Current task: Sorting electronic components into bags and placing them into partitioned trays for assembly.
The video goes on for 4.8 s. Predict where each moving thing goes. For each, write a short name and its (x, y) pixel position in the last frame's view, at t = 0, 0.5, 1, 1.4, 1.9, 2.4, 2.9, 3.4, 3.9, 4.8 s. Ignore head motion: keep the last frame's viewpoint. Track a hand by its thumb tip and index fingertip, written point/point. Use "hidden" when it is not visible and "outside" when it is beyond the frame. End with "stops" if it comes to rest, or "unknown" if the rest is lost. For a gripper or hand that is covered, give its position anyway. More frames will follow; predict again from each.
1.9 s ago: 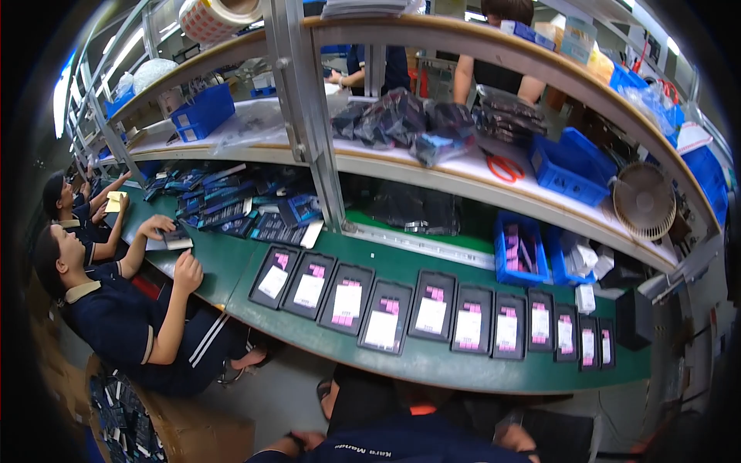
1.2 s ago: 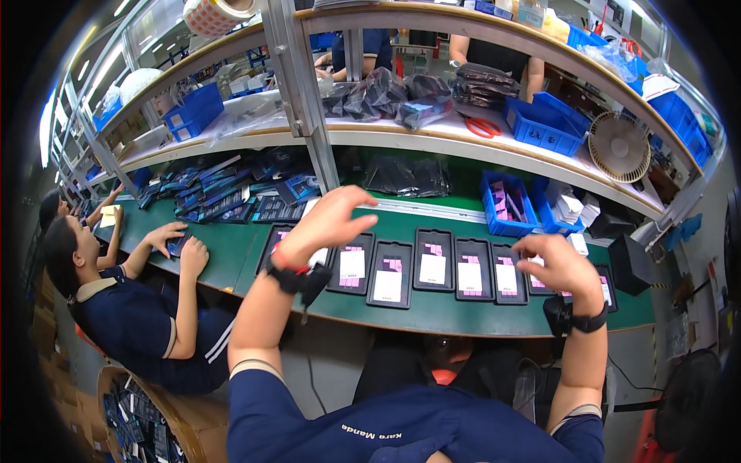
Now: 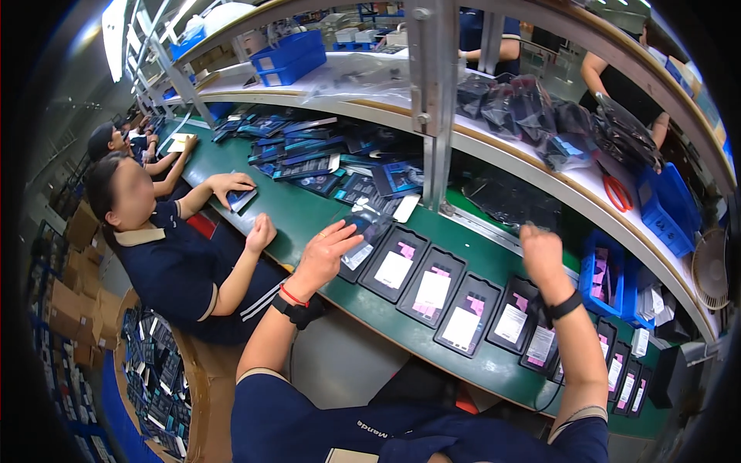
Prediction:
black tray with label: (468, 314) (468, 314) (468, 314) (468, 314) (468, 314) (468, 314) (468, 314) (468, 314) (469, 330) (469, 316)
silver bagged component: (366, 225) (357, 240) (353, 235) (353, 235) hidden hidden hidden hidden hidden hidden
silver bagged component: (530, 220) (398, 252) (400, 251) (401, 250) (402, 248) (402, 248) (402, 248) (402, 248) (402, 248) hidden
silver bagged component: hidden hidden (482, 192) (490, 195) (440, 280) (436, 287) stops
silver bagged component: hidden hidden (523, 212) (539, 214) (475, 303) (476, 308) (476, 308) (476, 308) (474, 325) (469, 313)
silver bagged component: hidden hidden hidden hidden hidden (491, 198) (498, 203) (511, 302) (516, 311) (516, 311)
silver bagged component: hidden hidden hidden hidden hidden (537, 221) (553, 265) (544, 324) (546, 334) (546, 334)
left hand: (346, 245)/(366, 235) (352, 271)/(356, 252) (465, 219)/(487, 201) (467, 196)/(484, 185) (427, 320)/(439, 295) (477, 228)/(492, 210) (481, 216)/(491, 203) (497, 356)/(509, 321) (502, 324)/(511, 301) (483, 222)/(496, 200)
right hand: (523, 243)/(524, 239) (378, 286)/(389, 278) (524, 243)/(521, 211) (527, 244)/(526, 234) (452, 343)/(458, 321) (532, 247)/(531, 212) (556, 298)/(553, 275) (526, 349)/(537, 336) (597, 297)/(598, 294) (537, 246)/(533, 216)

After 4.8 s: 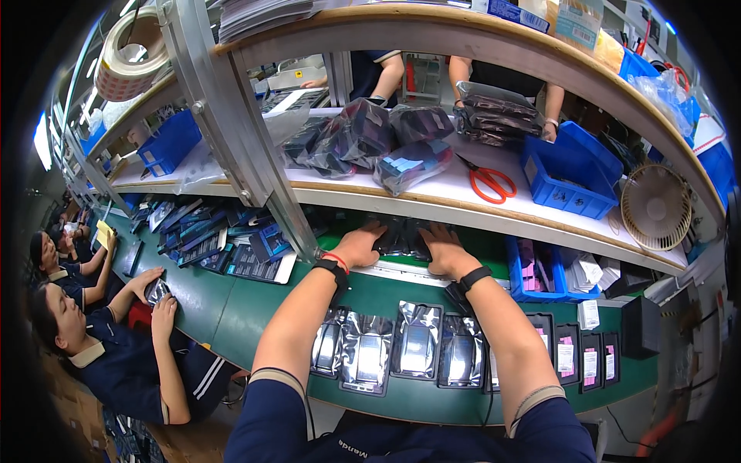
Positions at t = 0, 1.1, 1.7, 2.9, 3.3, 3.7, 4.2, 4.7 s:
black tray with label: (326, 344) (326, 344) (263, 328) (259, 331) hidden hidden hidden hidden
black tray with label: (367, 357) (367, 357) (301, 349) hidden hidden hidden hidden hidden
black tray with label: (417, 343) (417, 343) (339, 332) hidden hidden (303, 326) (303, 326) hidden
black tray with label: (462, 353) (462, 353) (374, 344) (343, 341) (343, 341) (343, 341) (343, 341) hidden
black tray with label: (493, 368) (499, 348) (422, 344) (394, 350) stops
black tray with label: (541, 337) (534, 338) (465, 333) (438, 343) stops
black tray with label: (591, 361) (591, 361) (591, 361) (519, 360) (518, 360) (516, 372) (519, 367) (521, 362)
black tray with label: (610, 359) (610, 359) (610, 359) (553, 360) stops
silver bagged component: (326, 341) (326, 341) (269, 331) (261, 332) stops
silver bagged component: (367, 353) (367, 353) (300, 345) hidden hidden (300, 321) stops
silver bagged component: (417, 339) (417, 339) (344, 333) hidden hidden hidden hidden hidden
silver bagged component: (462, 351) (462, 351) (376, 343) (346, 341) stops
silver bagged component: (388, 235) (499, 340) (421, 336) (392, 347) stops
silver bagged component: (426, 237) (538, 335) (470, 329) (438, 341) stops
silver bagged component: hidden hidden hidden (386, 232) (393, 226) (488, 337) (480, 348) (483, 358)
silver bagged component: hidden hidden hidden hidden hidden hidden (445, 236) (531, 361)
left hand: (374, 254)/(384, 227) (502, 390)/(500, 357) (415, 383)/(415, 353) (376, 254)/(382, 231) (378, 242)/(387, 225) (474, 367)/(488, 343) (484, 389)/(481, 359) (378, 224)/(355, 220)
right hand: (437, 260)/(424, 232) (509, 379)/(526, 348) (421, 375)/(444, 340) (509, 372)/(544, 355) (522, 362)/(544, 342) (472, 270)/(481, 261) (433, 238)/(451, 232) (526, 367)/(542, 351)

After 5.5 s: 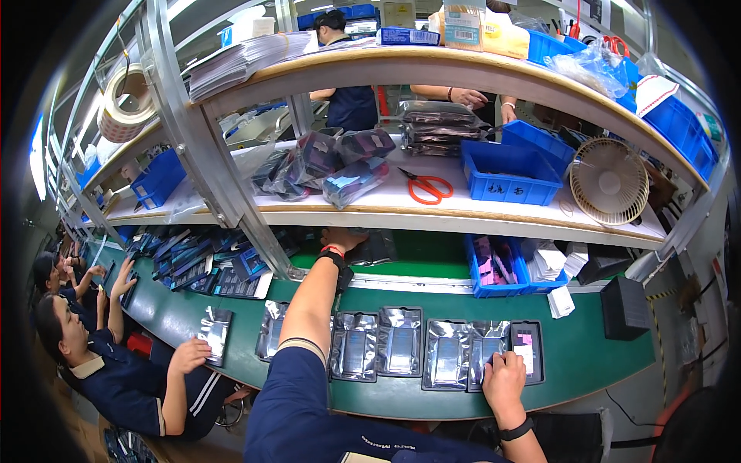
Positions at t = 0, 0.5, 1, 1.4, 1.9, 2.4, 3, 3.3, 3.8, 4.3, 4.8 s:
black tray with label: (354, 347) (354, 347) (354, 347) (354, 347) (354, 347) (300, 345) (215, 325) (215, 325) (215, 325) (215, 325) hidden
black tray with label: (399, 344) (399, 344) (399, 344) (399, 344) (399, 344) (335, 346) (235, 328) (235, 328) (235, 328) (235, 328) hidden
black tray with label: (447, 357) (447, 357) (447, 357) (447, 357) (447, 357) (385, 354) (267, 336) (267, 336) (267, 336) (267, 336) hidden
black tray with label: (487, 357) (487, 357) (487, 357) (487, 357) (487, 357) (425, 357) (303, 339) (303, 339) (303, 339) (303, 339) hidden
black tray with label: (526, 352) (526, 352) (526, 352) (526, 352) (526, 352) (465, 355) (348, 341) (348, 341) (348, 341) (348, 341) hidden
silver bagged component: (273, 330) (273, 330) (273, 330) (273, 330) (273, 330) (227, 338) hidden hidden hidden hidden hidden
silver bagged component: (319, 349) (319, 349) (319, 349) (302, 346) (282, 341) (262, 336) (195, 322) (195, 322) (195, 322) (195, 322) hidden
silver bagged component: (354, 345) (354, 345) (354, 345) (354, 345) (354, 345) (299, 342) (211, 328) stops
silver bagged component: (399, 341) (399, 341) (399, 341) (399, 341) (399, 341) (334, 344) (233, 329) stops
silver bagged component: (447, 354) (447, 354) (447, 354) (447, 354) (447, 354) (381, 355) (265, 338) stops
silver bagged component: (487, 353) (487, 354) (508, 361) (508, 361) (508, 361) (417, 362) (301, 340) stops
silver bagged component: (373, 247) (377, 248) (402, 272) (505, 316) (519, 351) (464, 352) (347, 342) stops
silver bagged component: hidden (360, 248) (397, 265) (459, 299) (430, 277) (439, 281) stops
left hand: (367, 237)/(342, 217) (363, 225)/(360, 213) (397, 236)/(400, 236) (452, 263)/(460, 263) (411, 272)/(404, 253) (298, 349)/(266, 328) (219, 359)/(218, 361) (327, 455)/(330, 460) (366, 393)/(367, 390) (354, 451)/(352, 449) (410, 445)/(419, 431)
right hand: (489, 369)/(496, 358) (491, 375)/(497, 364) (449, 315)/(458, 293) (512, 309)/(510, 312) (522, 355)/(539, 340) (473, 350)/(494, 332) (453, 363)/(455, 357) (541, 357)/(546, 360) (543, 374)/(546, 379) (537, 359)/(542, 364) (605, 344)/(609, 344)

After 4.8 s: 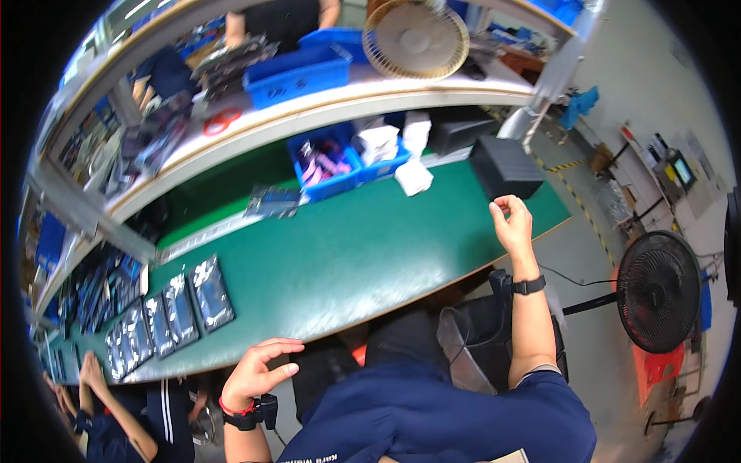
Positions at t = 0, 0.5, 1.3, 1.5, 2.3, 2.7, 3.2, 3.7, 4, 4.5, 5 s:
empty black plastic tray: hidden hidden (478, 167) (442, 187) (259, 264) (249, 261) stops
empty black plastic tray: hidden hidden (468, 174) (435, 195) (344, 247) (322, 260) (278, 265) stops
empty black plastic tray: hidden hidden (494, 163) (459, 184) (343, 232) (375, 224) (354, 226) (334, 235) (337, 221) stops
empty black plastic tray: hidden hidden (471, 177) (437, 201) (357, 251) (390, 240) (361, 250) (386, 238) (380, 230) (320, 253) (320, 253)
empty black plastic tray: hidden hidden (462, 183) (432, 207) (365, 256) (400, 247) (367, 255) (393, 244) (417, 235) (425, 233) (393, 238)
empty black plastic tray: hidden hidden (475, 179) (445, 203) (366, 249) (403, 239) (372, 245) (402, 235) (429, 228) (440, 230) (440, 238)
left hand: (298, 370)/(303, 353) (441, 232)/(441, 233) (468, 222)/(462, 219) (427, 246)/(413, 230) (299, 267)/(287, 280) (341, 262)/(330, 279) (337, 251)/(331, 261) (363, 244)/(351, 258) (393, 229)/(380, 248) (434, 225)/(422, 245) (422, 278)/(415, 257)
right hand: (493, 206)/(499, 205) (504, 182)/(515, 174) (510, 178)/(520, 174) (430, 211)/(439, 212) (361, 244)/(376, 253) (398, 232)/(408, 242) (371, 243)/(380, 251) (403, 233)/(405, 241) (434, 222)/(433, 231) (452, 227)/(449, 234) (450, 241)/(459, 228)

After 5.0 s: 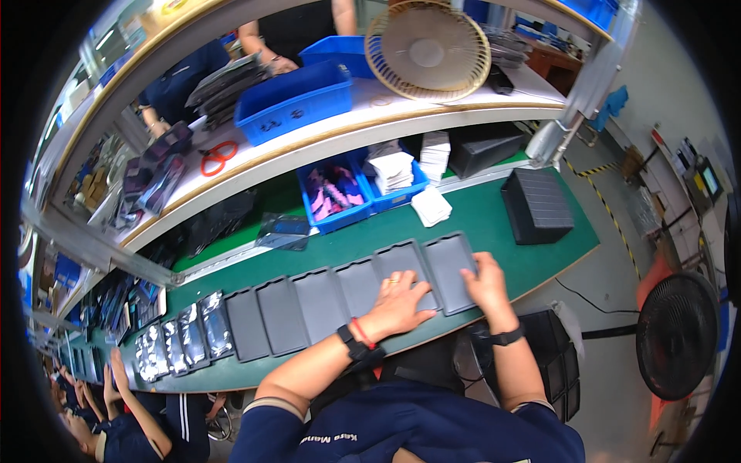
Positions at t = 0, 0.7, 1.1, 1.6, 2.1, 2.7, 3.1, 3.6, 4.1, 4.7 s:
empty black plastic tray: (247, 324) (247, 324) (247, 324) (198, 333) (213, 346) stops
empty black plastic tray: (281, 316) (281, 316) (257, 322) (236, 324) (251, 342) stops
empty black plastic tray: (321, 303) (321, 303) (269, 324) (272, 315) stops
empty black plastic tray: (403, 272) (374, 282) (374, 282) (376, 257) (324, 289) stops
empty black plastic tray: (452, 273) (413, 271) stops
empty black plastic tray: hidden hidden hidden hidden hidden hidden (487, 215) (470, 243) (435, 262) (412, 270)
empty black plastic tray: hidden hidden hidden hidden hidden hidden (486, 214) (472, 241) (504, 260) (464, 254)
empty black plastic tray: hidden hidden hidden hidden hidden hidden (491, 213) (478, 241) (513, 260) (514, 252)
empty black plastic tray: hidden hidden hidden hidden hidden hidden (493, 213) (481, 240) (520, 259) (521, 253)
left hand: (431, 315)/(425, 292) (330, 305)/(329, 295) (267, 334)/(255, 316) (248, 344)/(246, 335) (334, 308)/(337, 299) (514, 226)/(511, 234) (501, 238)/(497, 239) (482, 268)/(475, 278) (458, 265)/(451, 272) (481, 251)/(471, 269)
right hand: (463, 272)/(474, 257) (372, 327)/(364, 296) (327, 344)/(324, 334) (371, 293)/(376, 269) (457, 239)/(475, 219) (523, 220)/(535, 209) (540, 202)/(552, 194) (484, 255)/(489, 264) (526, 256)/(523, 262) (523, 253)/(521, 262)

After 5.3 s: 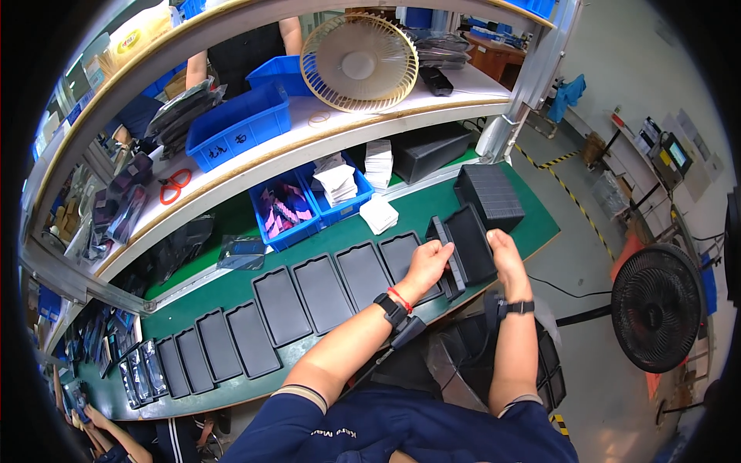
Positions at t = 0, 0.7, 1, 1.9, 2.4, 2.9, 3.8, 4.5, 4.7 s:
bunch of pink adhesive strips: hidden hidden hidden hidden hidden (301, 207) (233, 282) (183, 392) (180, 413)
left hand: (452, 244)/(446, 260) (450, 294)/(449, 275) (358, 334)/(354, 319) (278, 361)/(278, 353) (284, 355)/(284, 345) (286, 329)/(287, 327) (244, 291)/(258, 270) (189, 387)/(188, 377) (183, 407)/(182, 400)
right hand: (487, 231)/(480, 238) (499, 222)/(498, 225) (422, 217)/(425, 208) (320, 202)/(324, 194) (323, 197)/(323, 191) (321, 200)/(324, 189) (254, 297)/(255, 295) (183, 350)/(184, 340) (174, 350)/(176, 335)

